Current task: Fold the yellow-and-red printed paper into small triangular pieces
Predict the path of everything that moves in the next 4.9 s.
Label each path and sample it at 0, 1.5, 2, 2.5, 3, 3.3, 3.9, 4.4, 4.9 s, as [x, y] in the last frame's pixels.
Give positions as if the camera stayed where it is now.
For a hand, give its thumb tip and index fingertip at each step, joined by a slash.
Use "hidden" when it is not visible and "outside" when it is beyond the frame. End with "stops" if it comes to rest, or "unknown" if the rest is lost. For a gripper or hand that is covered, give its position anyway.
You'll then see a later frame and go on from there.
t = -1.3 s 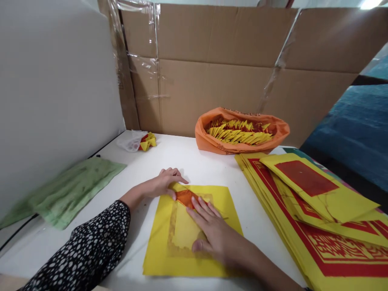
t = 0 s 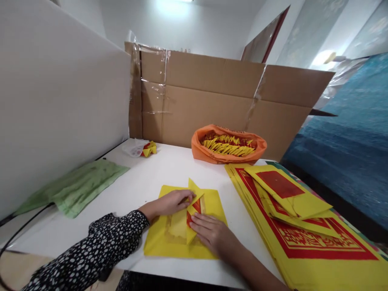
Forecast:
folded yellow-and-red paper piece: [194, 207] [197, 199] [196, 200] [193, 198] [195, 191] [185, 182] [192, 178] [197, 199] [195, 210]
left hand: [188, 206]/[192, 206] [192, 202]/[187, 203] [193, 210]/[196, 195] [189, 198]/[192, 181] [193, 182]/[196, 189] [181, 176]/[187, 177] [191, 182]/[194, 186] [191, 191]/[201, 190] [193, 214]/[203, 197]
right hand: [197, 235]/[186, 226] [180, 239]/[188, 215] [184, 237]/[187, 220] [192, 203]/[196, 182] [199, 185]/[200, 183] [197, 201]/[188, 195] [194, 188]/[195, 195] [199, 198]/[187, 190] [206, 231]/[190, 214]

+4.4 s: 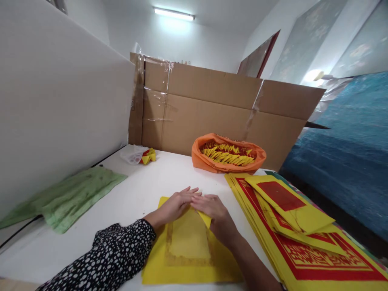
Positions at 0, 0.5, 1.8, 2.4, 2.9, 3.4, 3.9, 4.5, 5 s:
folded yellow-and-red paper piece: [201, 212] [198, 223] [196, 208] [196, 208] [192, 207] [191, 200] [190, 198] [190, 196] [209, 157]
left hand: [194, 202]/[205, 201] [196, 228]/[206, 209] [196, 213]/[188, 211] [194, 211]/[186, 209] [190, 212]/[195, 201] [190, 192]/[190, 191] [185, 185]/[188, 191] [192, 195]/[189, 190] [184, 190]/[184, 185]
right hand: [203, 211]/[191, 201] [210, 247]/[193, 228] [186, 250]/[191, 221] [188, 246]/[191, 220] [191, 237]/[190, 219] [192, 212]/[195, 205] [199, 198]/[203, 208] [195, 201]/[198, 192] [209, 153]/[210, 155]

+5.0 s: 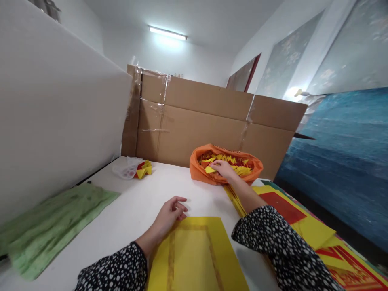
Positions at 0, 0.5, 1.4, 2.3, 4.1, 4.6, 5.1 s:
folded yellow-and-red paper piece: [210, 169] [204, 162] hidden hidden hidden hidden hidden
yellow paper sheet with red-orange square: [194, 259] [194, 259] [194, 259] [204, 263] [211, 279] [205, 272] [207, 277]
left hand: [187, 208]/[186, 202] [187, 213]/[189, 212] [189, 220]/[192, 219] outside/[217, 287] [198, 266]/[194, 256] [201, 245]/[195, 240] [204, 267]/[200, 252]
right hand: [210, 166]/[211, 167] [201, 155]/[203, 153] [199, 159]/[202, 158] outside [151, 286]/[151, 289] unknown

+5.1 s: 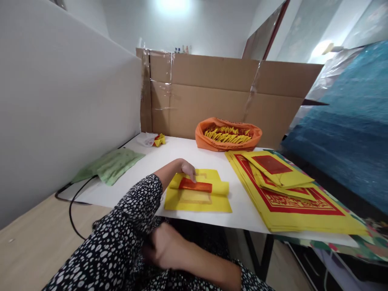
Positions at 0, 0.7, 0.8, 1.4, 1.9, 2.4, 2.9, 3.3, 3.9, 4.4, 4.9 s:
yellow paper sheet with red-orange square: [196, 187] [193, 186] [192, 181] [196, 180] [195, 180] [194, 180] [195, 178] [193, 178] [196, 184] [197, 183] [199, 181]
left hand: [197, 186]/[196, 182] [187, 183]/[182, 183] [187, 175]/[185, 174] [196, 185]/[202, 177] [195, 184]/[202, 176] [196, 182]/[202, 177] [196, 183]/[200, 174] [178, 184]/[187, 179] [178, 192]/[184, 188] [176, 181]/[179, 174] [173, 177]/[181, 172]
right hand: [142, 249]/[144, 249] [216, 178]/[217, 181] [212, 171]/[214, 174] [208, 169]/[210, 172] [208, 168]/[210, 172] [209, 167]/[211, 169] [199, 200]/[196, 184] [204, 198]/[200, 184] [195, 195]/[188, 190] [188, 182]/[190, 187] [194, 183]/[194, 177]

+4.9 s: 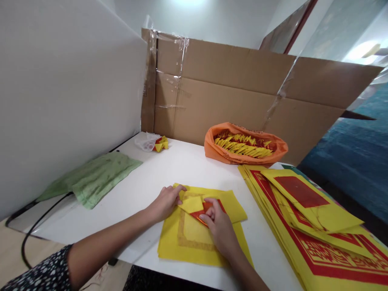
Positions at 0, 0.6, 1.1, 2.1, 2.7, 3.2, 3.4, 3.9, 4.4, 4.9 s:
yellow paper sheet with red-orange square: [209, 208] [211, 208] [211, 209] [217, 210] [216, 211] [214, 204] [230, 212] [212, 211] [214, 211] [214, 206]
left hand: [176, 199]/[186, 192] [180, 196]/[184, 198] [193, 235]/[193, 212] [209, 238]/[209, 209] [198, 230]/[208, 207] [197, 207]/[205, 202] [211, 226]/[217, 216] [189, 227]/[194, 227] [180, 211]/[189, 204] [184, 203]/[189, 194]
right hand: [205, 213]/[204, 203] [208, 212]/[197, 206] [207, 215]/[197, 207] [214, 241]/[208, 225] [201, 243]/[202, 217] [213, 241]/[205, 230] [224, 217]/[217, 210] [226, 215]/[217, 208] [197, 220]/[198, 218] [205, 210]/[202, 197]

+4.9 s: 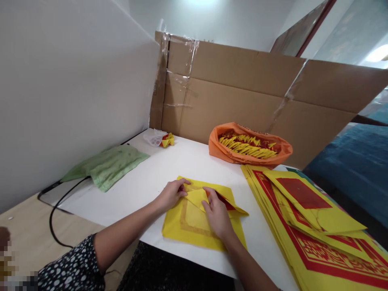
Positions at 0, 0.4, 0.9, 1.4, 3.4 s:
yellow paper sheet with red-orange square: [213, 198] [214, 199] [216, 199] [216, 202] [200, 204]
creased yellow paper with red-orange square: hidden hidden [36, 221] [36, 221] [173, 157]
right hand: [205, 200]/[203, 189] [206, 201]/[199, 197] [207, 201]/[200, 197] [207, 205]/[200, 200] [182, 157]/[188, 152]

